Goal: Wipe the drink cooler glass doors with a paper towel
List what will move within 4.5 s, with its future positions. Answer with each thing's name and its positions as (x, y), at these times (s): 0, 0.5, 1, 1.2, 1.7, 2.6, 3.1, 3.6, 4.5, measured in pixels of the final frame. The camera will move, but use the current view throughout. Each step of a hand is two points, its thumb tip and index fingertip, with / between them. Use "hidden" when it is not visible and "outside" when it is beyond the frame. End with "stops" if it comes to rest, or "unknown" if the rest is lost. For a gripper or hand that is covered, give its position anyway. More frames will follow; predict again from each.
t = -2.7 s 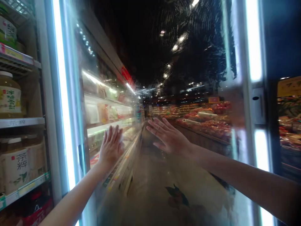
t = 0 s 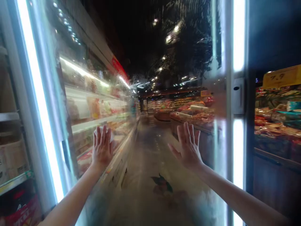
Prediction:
white paper towel: (103, 137) (102, 164) (103, 166) (98, 131) (126, 133) (132, 135) (148, 105) (139, 88) (112, 104)
left hand: (113, 146)/(111, 134) (107, 159)/(107, 149) (106, 160)/(110, 151) (109, 142)/(105, 130) (132, 142)/(137, 129) (136, 135)/(132, 119) (112, 125)/(110, 109) (110, 106)/(104, 88) (101, 121)/(94, 107)
right hand: (169, 143)/(180, 126) (156, 134)/(166, 117) (140, 134)/(145, 117) (141, 135)/(145, 118) (148, 139)/(152, 121) (132, 152)/(133, 132) (141, 115)/(139, 99) (134, 93)/(127, 77) (108, 104)/(97, 98)

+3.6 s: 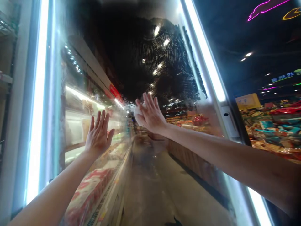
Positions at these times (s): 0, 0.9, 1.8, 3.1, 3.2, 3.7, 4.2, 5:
white paper towel: (142, 114) (115, 129) (117, 145) (169, 146) (160, 184) (161, 181) (182, 169) (150, 165)
left hand: (113, 131)/(109, 114) (101, 148)/(97, 133) (97, 155)/(90, 140) (134, 164)/(135, 148) (134, 164)/(134, 147) (133, 175)/(133, 158) (133, 176)/(133, 160) (130, 180)/(130, 163)
right hand: (137, 117)/(132, 104) (111, 129)/(100, 123) (114, 161)/(101, 146) (157, 167)/(154, 144) (158, 192)/(149, 166) (154, 193)/(155, 169) (168, 186)/(173, 164) (143, 187)/(138, 164)

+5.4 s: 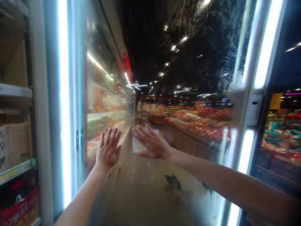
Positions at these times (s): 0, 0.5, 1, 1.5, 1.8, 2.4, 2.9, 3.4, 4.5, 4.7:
white paper towel: (143, 141) (132, 145) (136, 108) (154, 148) (189, 141) (211, 183) (188, 184) (152, 176) (161, 183) (189, 146)
left hand: (120, 145)/(120, 133) (120, 148)/(118, 135) (119, 148)/(117, 136) (120, 151)/(118, 138) (136, 161)/(138, 148) (139, 174)/(138, 162) (139, 177)/(139, 166) (122, 185)/(122, 173) (139, 177)/(139, 164) (149, 173)/(151, 160)
right hand: (139, 156)/(133, 137) (128, 153)/(121, 133) (127, 129)/(126, 108) (149, 162)/(146, 142) (175, 157)/(182, 142) (202, 178)/(217, 168) (183, 184)/(195, 171) (145, 181)/(154, 168) (159, 179)/(155, 167) (183, 159)/(187, 147)

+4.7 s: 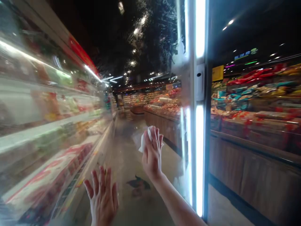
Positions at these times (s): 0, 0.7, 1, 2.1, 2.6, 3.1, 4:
white paper towel: (149, 140) (165, 147) (180, 144) (94, 89) (62, 139) (37, 131) (95, 121)
left hand: (114, 184)/(109, 171) (122, 175)/(121, 161) (118, 171)/(116, 156) (67, 164)/(62, 148) (67, 167)/(59, 151) (58, 184)/(43, 171) (82, 187)/(67, 177)
right hand: (146, 155)/(144, 143) (164, 147)/(163, 136) (180, 140)/(182, 127) (96, 108)/(78, 96) (64, 131)/(42, 131) (40, 136)/(10, 135) (99, 136)/(78, 132)

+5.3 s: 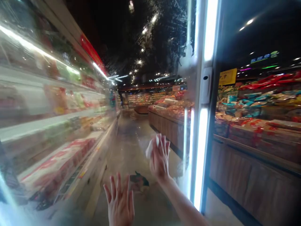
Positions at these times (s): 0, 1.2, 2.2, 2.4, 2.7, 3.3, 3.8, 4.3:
white paper towel: (155, 146) (181, 152) (90, 161) (93, 193) (81, 176) (124, 170) (146, 147) (178, 125)
left hand: (128, 192)/(128, 178) (113, 188)/(108, 175) (81, 197)/(77, 183) (80, 200)/(75, 183) (76, 203)/(68, 186) (97, 190)/(97, 173) (117, 175)/(118, 160) (128, 154)/(130, 138)
right hand: (152, 155)/(154, 142) (172, 156)/(182, 146) (92, 170)/(83, 158) (95, 192)/(82, 183) (86, 184)/(74, 173) (126, 172)/(119, 162) (145, 154)/(146, 141) (175, 134)/(181, 120)

